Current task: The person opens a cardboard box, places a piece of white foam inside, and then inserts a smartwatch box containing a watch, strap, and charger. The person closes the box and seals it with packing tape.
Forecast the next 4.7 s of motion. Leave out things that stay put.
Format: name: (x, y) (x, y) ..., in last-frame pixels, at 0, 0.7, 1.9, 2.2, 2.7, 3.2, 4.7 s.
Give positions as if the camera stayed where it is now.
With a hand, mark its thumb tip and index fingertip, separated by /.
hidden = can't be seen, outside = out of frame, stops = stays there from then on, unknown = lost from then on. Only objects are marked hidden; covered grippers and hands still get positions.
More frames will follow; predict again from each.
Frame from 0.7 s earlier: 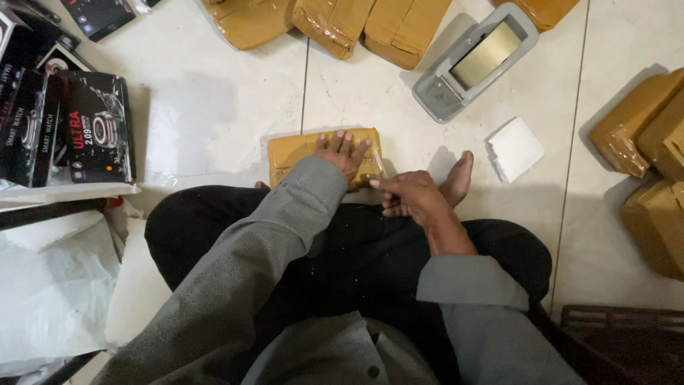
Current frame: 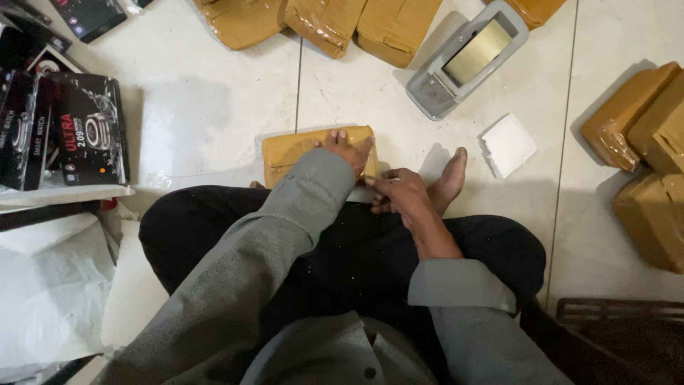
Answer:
brown cardboard box: (320, 156) (314, 148) (304, 128) (305, 131) (306, 130) (294, 129) (289, 135)
strip of clear packing tape: (371, 164) (365, 158) (352, 138) (354, 138) (355, 132) (340, 115) hidden
left hand: (365, 157)/(369, 137) (352, 155)/(367, 127) (341, 142)/(361, 110) (345, 156)/(358, 116) (344, 151)/(357, 113) (323, 169)/(332, 93) (321, 160)/(323, 90)
right hand: (368, 179)/(377, 177) (363, 173)/(380, 167) (365, 184)/(370, 150) (365, 178)/(371, 134) (347, 146)/(368, 117) (341, 127)/(354, 99) (316, 175)/(334, 103)

